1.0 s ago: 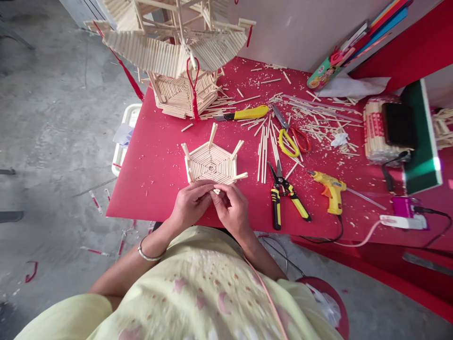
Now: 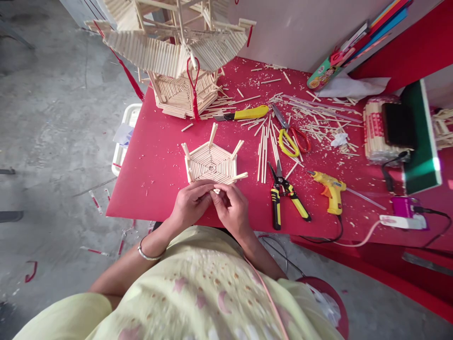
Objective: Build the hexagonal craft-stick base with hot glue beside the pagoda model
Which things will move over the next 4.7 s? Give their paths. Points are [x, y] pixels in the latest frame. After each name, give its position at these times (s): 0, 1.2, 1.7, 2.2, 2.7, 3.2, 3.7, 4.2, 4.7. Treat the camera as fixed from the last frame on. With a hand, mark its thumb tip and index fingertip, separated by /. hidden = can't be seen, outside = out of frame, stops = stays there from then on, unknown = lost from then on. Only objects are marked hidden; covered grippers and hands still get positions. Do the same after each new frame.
left hand: [211, 193]/[218, 189] [210, 193]/[219, 188] [211, 193]/[218, 188] [210, 193]/[219, 188] [211, 194]/[219, 188] [195, 203]/[199, 195] [183, 188]/[186, 172] [198, 193]/[202, 182] [201, 193]/[208, 186]
right hand: [214, 194]/[213, 187] [214, 194]/[213, 187] [214, 194]/[213, 187] [214, 194]/[213, 187] [214, 194]/[216, 183] [221, 210]/[230, 191] [207, 202]/[212, 185] [207, 197]/[212, 182] [208, 195]/[208, 183]

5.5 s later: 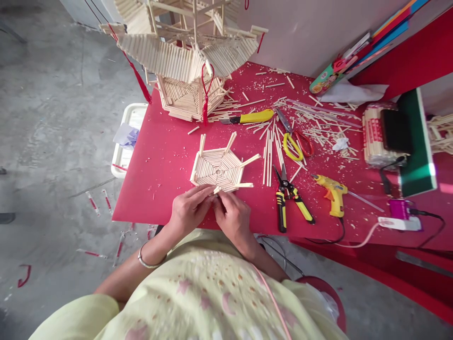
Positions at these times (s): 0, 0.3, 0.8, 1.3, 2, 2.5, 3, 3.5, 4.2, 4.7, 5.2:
left hand: [210, 199]/[217, 190] [212, 200]/[218, 192] [213, 200]/[220, 193] [204, 200]/[204, 202] [210, 203]/[216, 192] [210, 202]/[220, 190] [210, 201]/[219, 191] stops
right hand: [217, 199]/[215, 189] [219, 199]/[215, 188] [220, 199]/[217, 189] [220, 197]/[219, 188] [219, 207]/[222, 195] [218, 202]/[218, 191] stops

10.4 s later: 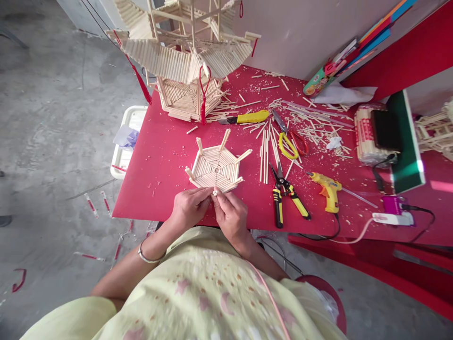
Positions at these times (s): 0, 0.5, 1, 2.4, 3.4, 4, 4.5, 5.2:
left hand: [206, 196]/[216, 192] [206, 196]/[215, 193] [207, 196]/[216, 192] [207, 197]/[216, 191] [208, 196]/[216, 191] [210, 195]/[216, 194] [213, 196]/[216, 194] [219, 192]/[221, 189]
right hand: [215, 199]/[212, 186] [214, 199]/[212, 187] [215, 199]/[212, 186] [214, 198]/[212, 186] [214, 198]/[216, 184] [215, 200]/[213, 186] [230, 207]/[230, 194] [237, 197]/[234, 188]

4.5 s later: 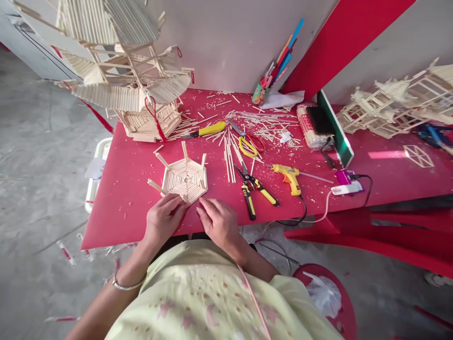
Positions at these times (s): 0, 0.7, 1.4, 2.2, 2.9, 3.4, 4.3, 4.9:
left hand: [183, 204]/[187, 202] [189, 199]/[191, 196] [188, 196]/[191, 194] [190, 197]/[193, 193] [190, 197]/[193, 195] [190, 196]/[193, 194] [191, 197]/[194, 194] [192, 196]/[195, 190]
right hand: [199, 210]/[198, 198] [204, 199]/[201, 192] [240, 155]/[239, 154] [243, 132]/[244, 121] [242, 147]/[244, 128] [216, 128]/[206, 124] [211, 118]/[207, 114] [173, 73]/[169, 76]

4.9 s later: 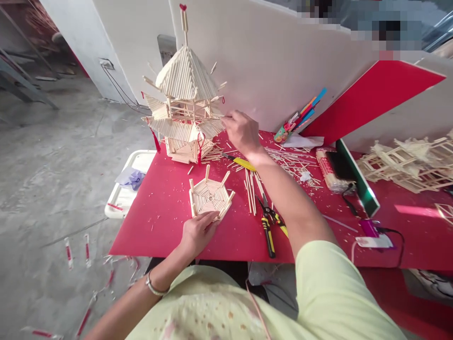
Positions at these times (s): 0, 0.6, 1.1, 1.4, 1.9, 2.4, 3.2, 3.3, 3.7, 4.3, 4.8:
hexagonal craft-stick base: [210, 198] [210, 203] [213, 208] [213, 208] [213, 208] [213, 208] [212, 201] stops
clear plastic ruler: hidden hidden [252, 202] [252, 201] [257, 197] [254, 196] [250, 196] [250, 195] [249, 192] stops
left hand: [216, 220]/[219, 214] [215, 222]/[217, 217] [233, 236]/[234, 234] [233, 236]/[234, 233] [242, 244]/[238, 243] [276, 281]/[272, 287] [221, 212]/[223, 206] stops
right hand: [225, 120]/[219, 119] [347, 215]/[353, 201] [240, 237]/[242, 234] [239, 239]/[241, 235] [254, 232]/[279, 224] unknown

